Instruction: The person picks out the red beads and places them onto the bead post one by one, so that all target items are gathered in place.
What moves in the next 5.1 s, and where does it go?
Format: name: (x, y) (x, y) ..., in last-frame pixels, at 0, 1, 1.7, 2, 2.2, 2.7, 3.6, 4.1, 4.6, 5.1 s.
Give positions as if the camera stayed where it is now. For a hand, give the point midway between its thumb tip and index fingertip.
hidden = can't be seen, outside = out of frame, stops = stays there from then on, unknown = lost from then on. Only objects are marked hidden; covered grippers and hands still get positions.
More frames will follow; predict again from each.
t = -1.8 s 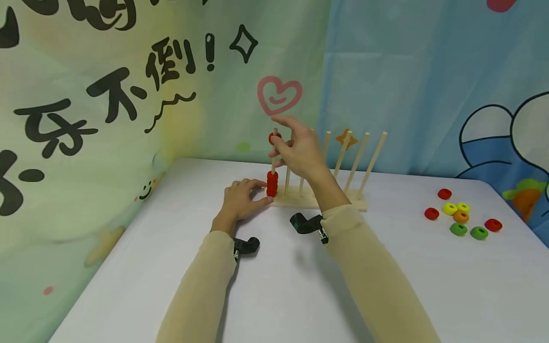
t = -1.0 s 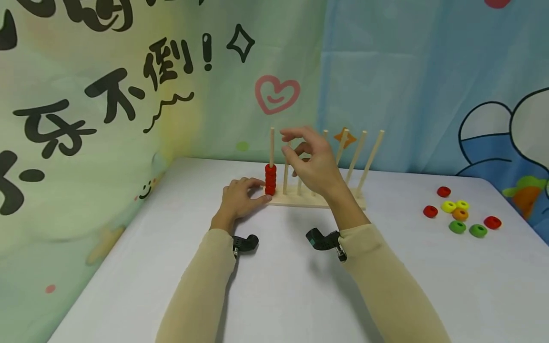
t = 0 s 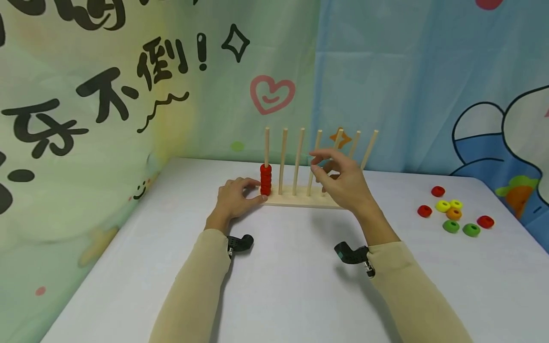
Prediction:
right hand: (316, 162) (350, 178) (372, 188) (383, 190) (391, 192) (404, 203) (416, 210) (426, 218) (410, 212) (404, 210)

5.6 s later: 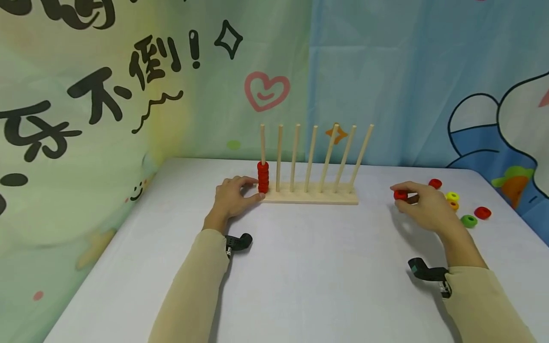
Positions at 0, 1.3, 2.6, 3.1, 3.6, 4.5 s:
red bead: (401, 194) (364, 174) (317, 159) (295, 149) (279, 136) (265, 124)
right hand: (396, 196) (360, 173) (318, 162) (298, 151) (284, 138) (268, 125)

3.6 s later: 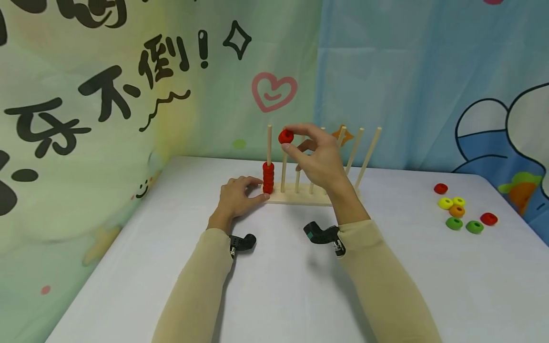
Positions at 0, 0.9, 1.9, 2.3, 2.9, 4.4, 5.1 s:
red bead: (286, 137) (272, 125) (268, 160) stops
right hand: (291, 140) (275, 126) (278, 142) (298, 162) (327, 191) (407, 200) (466, 206)

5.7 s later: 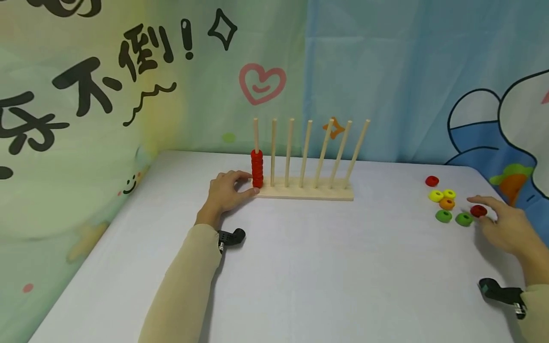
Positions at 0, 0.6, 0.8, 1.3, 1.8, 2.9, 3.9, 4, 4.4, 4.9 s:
red bead: (479, 211) (483, 218) (485, 222) (483, 222) (475, 205) (422, 179) (379, 171) (376, 170) (357, 166) (336, 164)
right hand: (481, 208) (482, 217) (482, 223) (480, 221) (467, 201) (420, 176) (378, 172) (374, 172) (357, 168) (336, 167)

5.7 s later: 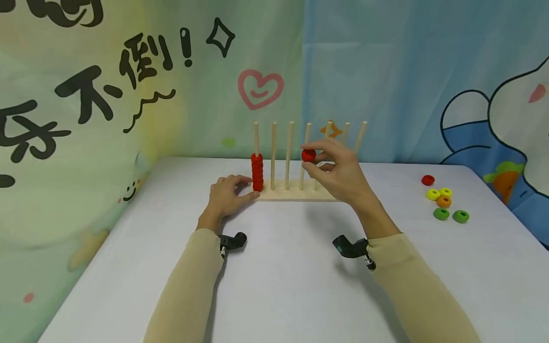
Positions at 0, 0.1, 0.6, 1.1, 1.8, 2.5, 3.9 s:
red bead: (308, 155) (306, 153) (289, 145) (266, 135) (261, 121) (257, 152) (257, 152)
right hand: (309, 158) (308, 156) (289, 148) (270, 137) (261, 122) (259, 129) (315, 159)

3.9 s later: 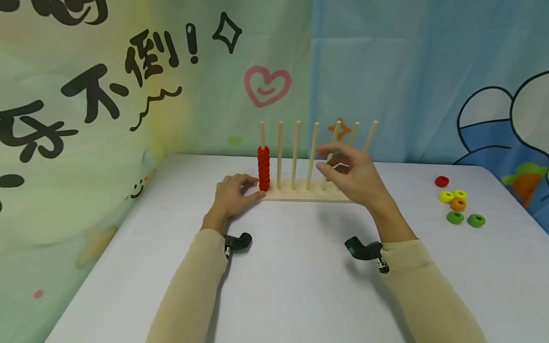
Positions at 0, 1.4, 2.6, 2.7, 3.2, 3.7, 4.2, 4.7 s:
red bead: (442, 181) (442, 181) (442, 181) (442, 181) (442, 181) (434, 180) (422, 182) (419, 174)
right hand: (323, 160) (385, 172) (424, 166) (424, 167) (429, 172) (435, 179) (427, 180) (417, 168)

